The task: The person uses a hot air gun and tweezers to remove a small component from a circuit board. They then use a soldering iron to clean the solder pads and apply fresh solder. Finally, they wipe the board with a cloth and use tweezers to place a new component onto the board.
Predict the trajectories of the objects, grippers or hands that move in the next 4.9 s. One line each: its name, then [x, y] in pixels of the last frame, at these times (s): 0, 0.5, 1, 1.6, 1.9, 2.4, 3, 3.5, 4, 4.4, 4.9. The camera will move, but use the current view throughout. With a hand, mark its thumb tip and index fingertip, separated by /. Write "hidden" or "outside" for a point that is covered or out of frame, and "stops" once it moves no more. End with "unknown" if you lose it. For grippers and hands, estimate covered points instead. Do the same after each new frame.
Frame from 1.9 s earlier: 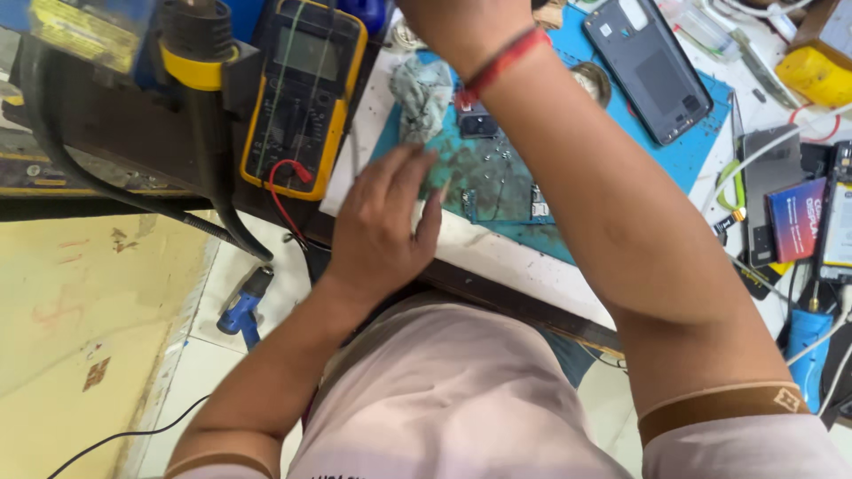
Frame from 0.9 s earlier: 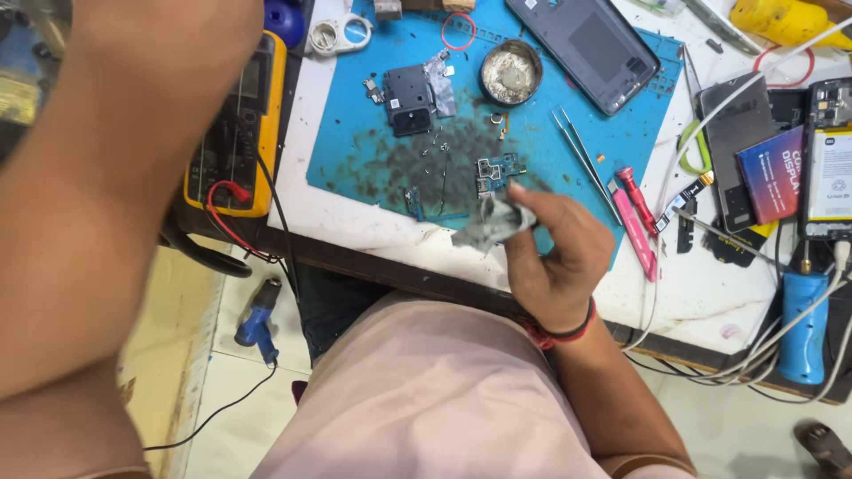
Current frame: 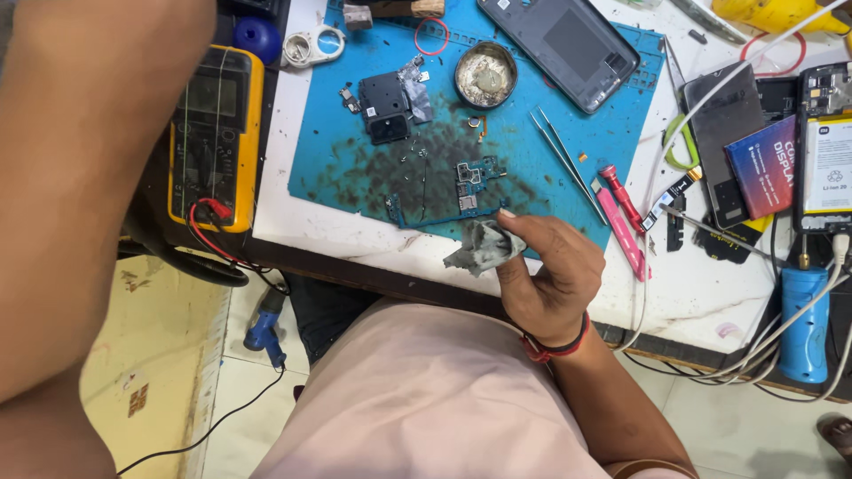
stained grey cleaning cloth: [485, 247] [493, 252] [494, 293] [511, 265] [498, 173] [487, 166] [484, 161] [485, 165] [502, 170] [516, 174] [491, 165]
left hand: [262, 88]/[222, 41] [501, 286]/[480, 206] [466, 300]/[483, 289] [493, 256]/[487, 234] [479, 213]/[481, 177] [475, 208]/[476, 180] [473, 208]/[477, 179] [473, 210]/[476, 180] [474, 210]/[477, 181] [472, 214]/[478, 183] [471, 213]/[474, 174]
right hand: [498, 242]/[509, 215] [512, 257]/[524, 219] [486, 310]/[490, 252] [528, 237]/[525, 230] [510, 196]/[504, 174] [506, 193]/[491, 166] [510, 192]/[492, 164] [509, 192]/[491, 165] [507, 192]/[489, 166] [524, 179]/[522, 169] [511, 205]/[494, 171]

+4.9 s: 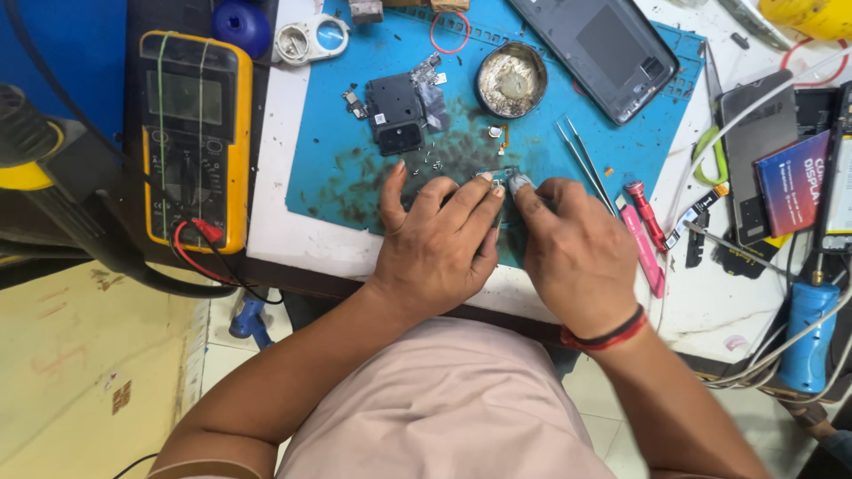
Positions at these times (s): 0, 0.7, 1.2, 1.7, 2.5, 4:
stained grey cleaning cloth: [519, 184] [570, 231] [540, 279] [509, 328] [494, 283] [523, 256]
metal tweezers: [587, 166] [587, 166] [587, 166] [587, 166] [591, 177] [624, 262]
left hand: [492, 232]/[497, 190] [495, 239]/[507, 197] [516, 303]/[509, 296] [513, 286]/[507, 283] [508, 275]/[519, 280] [525, 313]/[511, 261]
right hand: [534, 223]/[519, 187] [566, 243]/[560, 230] [509, 316]/[498, 303] [521, 322]/[508, 302] [601, 211]/[625, 192] [585, 276]/[577, 260]

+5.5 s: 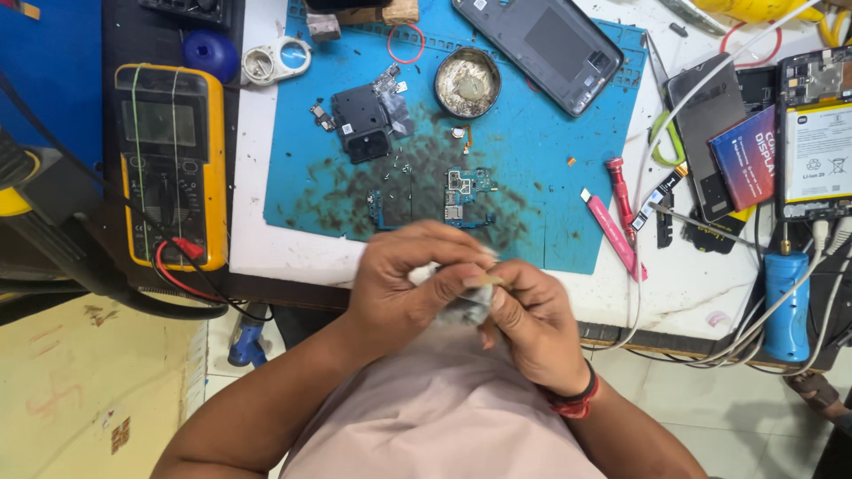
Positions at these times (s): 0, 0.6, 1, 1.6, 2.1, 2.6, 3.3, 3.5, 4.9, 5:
stained grey cleaning cloth: [466, 301] [498, 309] [568, 201] [497, 185] [494, 183] [493, 185] [497, 186] [497, 187] [501, 195] [498, 187]
left hand: [475, 276]/[482, 266] [492, 315]/[500, 282] [479, 248]/[477, 215] [484, 226]/[479, 188] stops
right hand: [492, 297]/[475, 280] [509, 281]/[498, 253] [575, 216]/[572, 195] [517, 192]/[507, 183] [519, 190]/[503, 181] [520, 192]/[502, 181] [519, 191]/[503, 181] [520, 194]/[501, 182] [514, 188]/[506, 184] [514, 185]/[505, 180]

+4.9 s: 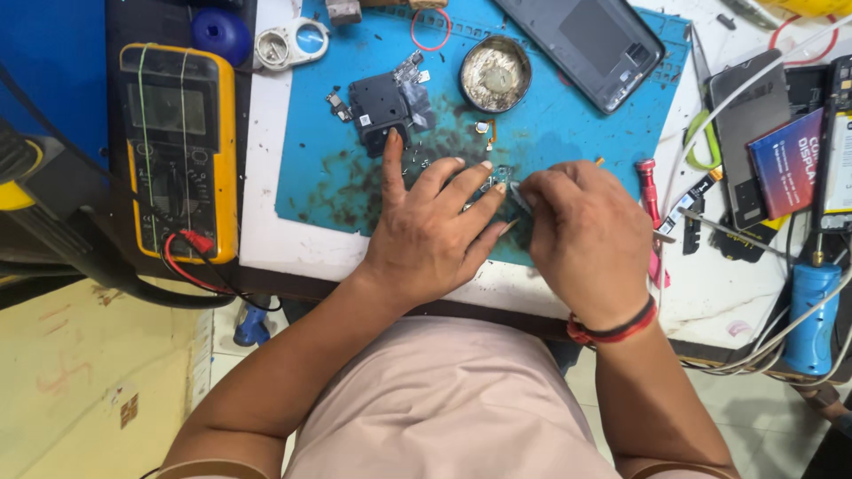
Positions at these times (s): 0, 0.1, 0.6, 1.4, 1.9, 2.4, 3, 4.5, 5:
stained grey cleaning cloth: [519, 197] [517, 189] [516, 193] [517, 193] [519, 194] [520, 197] [612, 105] stops
metal tweezers: [662, 237] [653, 239] [654, 238] [657, 235] [661, 235] [659, 241] [667, 147] stops
pink-handled blade tool: [658, 270] [658, 270] [658, 270] [658, 270] [658, 270] [658, 270] [642, 229] [535, 181] [583, 207]
left hand: [501, 229]/[499, 191] [500, 229]/[499, 191] [501, 230]/[499, 191] [501, 232]/[499, 193] [502, 229]/[500, 191] [501, 230]/[500, 193] [501, 234]/[498, 194] [509, 244]/[497, 199] [499, 234]/[496, 204]
right hand: [536, 193]/[528, 189] [536, 190]/[528, 185] [536, 194]/[525, 188] [537, 196]/[527, 189] [540, 193]/[529, 183] [540, 197]/[532, 190] [624, 210]/[642, 197] [548, 195]/[545, 174] [537, 195]/[532, 184]

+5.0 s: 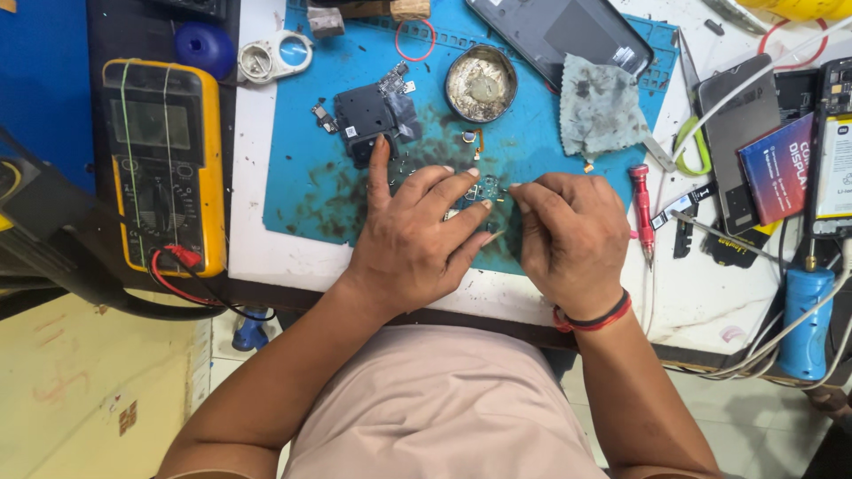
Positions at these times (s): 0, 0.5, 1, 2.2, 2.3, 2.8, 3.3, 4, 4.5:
pink-handled blade tool: [570, 213] [565, 210] [564, 210] [568, 211] [519, 179] [524, 181] [528, 189] [501, 190] [495, 187]
right hand: [525, 199]/[520, 189] [523, 197]/[515, 188] [524, 197]/[515, 186] [530, 194]/[523, 182] [534, 189]/[530, 176] [542, 191]/[543, 178] [541, 197]/[544, 184] [508, 206]/[511, 191] [506, 202]/[508, 189]

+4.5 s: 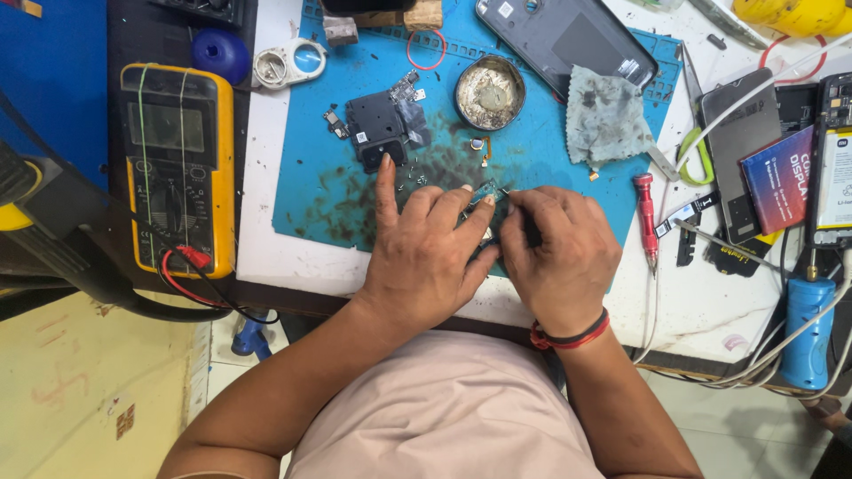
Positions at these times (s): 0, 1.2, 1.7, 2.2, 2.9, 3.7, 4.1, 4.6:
pink-handled blade tool: [506, 193] [506, 193] [521, 187] [590, 193] [589, 190] [591, 193] [590, 194] hidden
right hand: [515, 208]/[517, 196] [512, 210]/[516, 198] [532, 203]/[532, 194] [541, 203]/[524, 194] [537, 197]/[520, 188] [539, 202]/[519, 193] [541, 202]/[521, 192] [546, 202]/[544, 197]

